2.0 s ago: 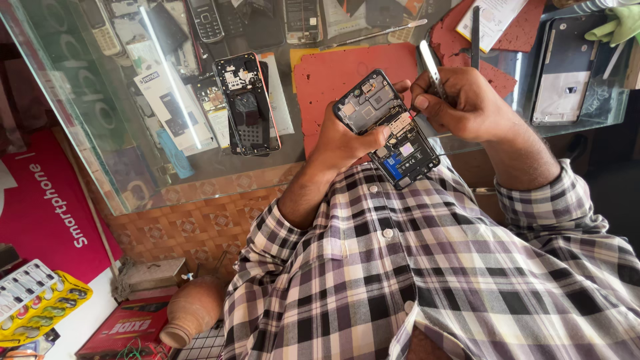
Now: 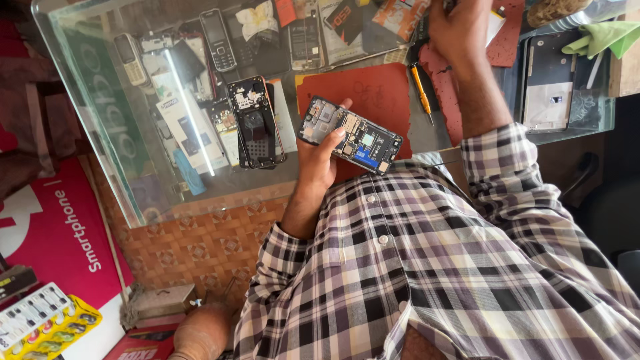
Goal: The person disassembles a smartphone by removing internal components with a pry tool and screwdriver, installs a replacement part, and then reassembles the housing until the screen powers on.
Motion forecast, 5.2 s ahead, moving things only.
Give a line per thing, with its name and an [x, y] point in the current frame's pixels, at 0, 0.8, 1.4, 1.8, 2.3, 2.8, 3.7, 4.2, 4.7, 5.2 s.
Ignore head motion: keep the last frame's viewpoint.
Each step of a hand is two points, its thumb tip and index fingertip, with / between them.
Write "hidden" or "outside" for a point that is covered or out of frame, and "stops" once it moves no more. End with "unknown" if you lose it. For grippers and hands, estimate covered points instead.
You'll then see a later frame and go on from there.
opened smartphone chassis with blue-labelled battery: [350, 135] [352, 133] [358, 126] [357, 126] [361, 130] [370, 149] [384, 149] [385, 148] [384, 152] [395, 149]
phone motherboard: [362, 140] [361, 137] [375, 139] [378, 134] [388, 125] [366, 106] [385, 117] [386, 117] [385, 120] [400, 120]
silver tweezers: hidden [512, 52] [507, 67] stops
left hand: [342, 132]/[332, 107] [310, 113]/[337, 94] [298, 106]/[349, 86] [301, 115]/[345, 95] [302, 112]/[348, 94] [323, 90]/[389, 104] [380, 158]/[380, 110] [381, 157]/[381, 110] [381, 156]/[384, 114] [380, 125]/[392, 117]
right hand: outside [514, 75]/[517, 65] [366, 165]/[369, 112] [364, 156]/[367, 103] [378, 140]/[378, 102] [383, 98]/[387, 84] [409, 105]/[409, 98] [411, 105]/[410, 99] [406, 111]/[405, 98] [418, 115]/[428, 95]

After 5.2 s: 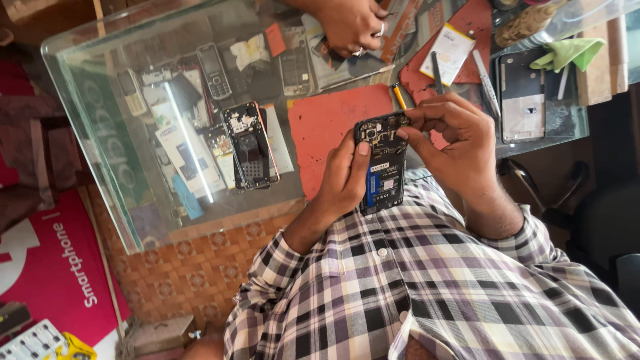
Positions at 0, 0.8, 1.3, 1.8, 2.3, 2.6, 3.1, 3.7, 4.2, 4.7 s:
opened smartphone chassis with blue-labelled battery: [383, 163] [387, 165] [389, 167] [392, 155] [394, 152] [397, 152] [397, 154] [394, 154] [392, 153] [401, 152]
phone motherboard: [384, 136] [387, 139] [391, 140] [391, 129] [393, 129] [398, 133] [398, 135] [393, 132] [392, 134] [401, 133]
left hand: [366, 142]/[377, 134] [380, 147]/[386, 139] [375, 150]/[386, 138] [376, 146]/[379, 110] [385, 157]/[374, 105] [390, 161]/[381, 108] [388, 160]/[380, 108] [387, 156]/[374, 103] [390, 155]/[379, 108] [401, 152]/[393, 105]
right hand: [401, 131]/[408, 111] [405, 141]/[406, 123] [410, 144]/[412, 134] [414, 152]/[413, 119] [401, 159]/[410, 113] [398, 153]/[410, 120] [394, 155]/[405, 119] [408, 153]/[408, 125] [401, 151]/[408, 130] [406, 149]/[414, 129]

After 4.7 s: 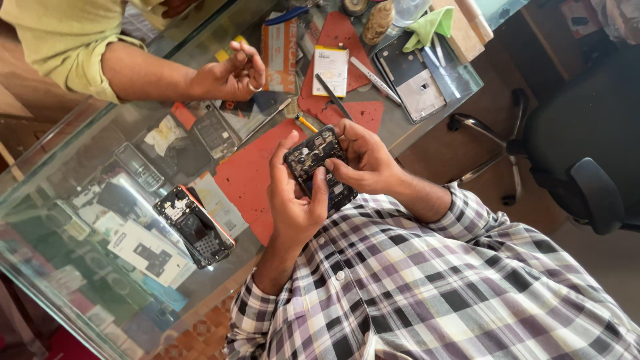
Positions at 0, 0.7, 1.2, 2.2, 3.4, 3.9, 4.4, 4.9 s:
opened smartphone chassis with blue-labelled battery: [322, 170] [318, 175] [315, 171] [311, 172] [314, 172] [317, 173] [313, 181] [297, 183]
phone motherboard: [314, 153] [307, 157] [307, 155] [302, 155] [306, 157] [302, 156] [297, 164] [280, 167]
left hand: [320, 170]/[293, 134] [313, 173]/[283, 145] [311, 173]/[281, 146] [308, 172]/[277, 146] [316, 172]/[285, 147] [311, 170]/[281, 144] [305, 178]/[274, 155] [292, 182]/[260, 164]
right hand: [327, 164]/[326, 144] [339, 163]/[323, 137] [331, 153]/[325, 140] [328, 152]/[326, 139] [334, 148]/[332, 138] [333, 152]/[325, 141] [327, 151]/[321, 145] [300, 156]/[301, 149]

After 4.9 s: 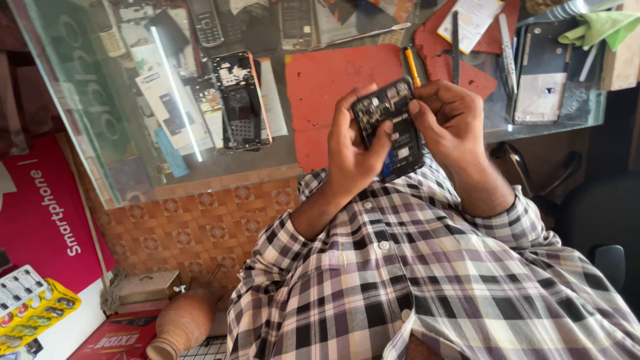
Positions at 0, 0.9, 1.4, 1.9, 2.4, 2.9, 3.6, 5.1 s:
opened smartphone chassis with blue-labelled battery: [390, 129] [363, 100] [355, 99] [358, 97] [360, 102] [366, 112] [365, 97] [362, 101]
phone motherboard: [383, 103] [337, 102] hidden hidden hidden hidden hidden hidden
left hand: [389, 125]/[369, 88] [333, 123]/[325, 115] [368, 127]/[353, 86] [373, 117]/[360, 86] [375, 120]/[362, 90] [381, 127]/[368, 98] [382, 115]/[367, 85] [387, 122]/[370, 92]
right hand: [410, 103]/[413, 96] [384, 125]/[374, 78] [388, 125]/[394, 86] outside outside outside outside outside

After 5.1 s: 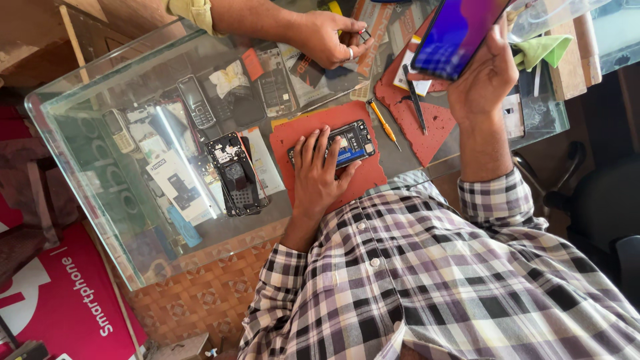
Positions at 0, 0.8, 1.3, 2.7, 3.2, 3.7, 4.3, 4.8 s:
working smartphone with blue-purple screen: [461, 28] [475, 21] [481, 21] [492, 22] [493, 22] [486, 14] outside outside
right hand: [498, 30]/outside [476, 43]/outside [501, 49]/outside [517, 24]/outside [524, 23]/outside [529, 17]/outside outside [553, 3]/outside

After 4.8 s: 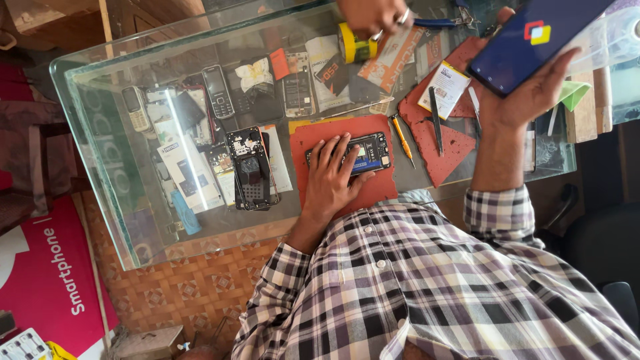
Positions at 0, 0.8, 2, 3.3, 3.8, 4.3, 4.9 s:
opened smartphone chassis with blue-labelled battery: [347, 156] [350, 152] [360, 153] [368, 160] [362, 159] stops
working smartphone with blue-purple screen: [538, 36] [639, 106] outside hidden hidden hidden hidden
right hand: [579, 47]/[542, 13] outside outside/[638, 170] outside outside outside/[625, 124] outside/[630, 101]

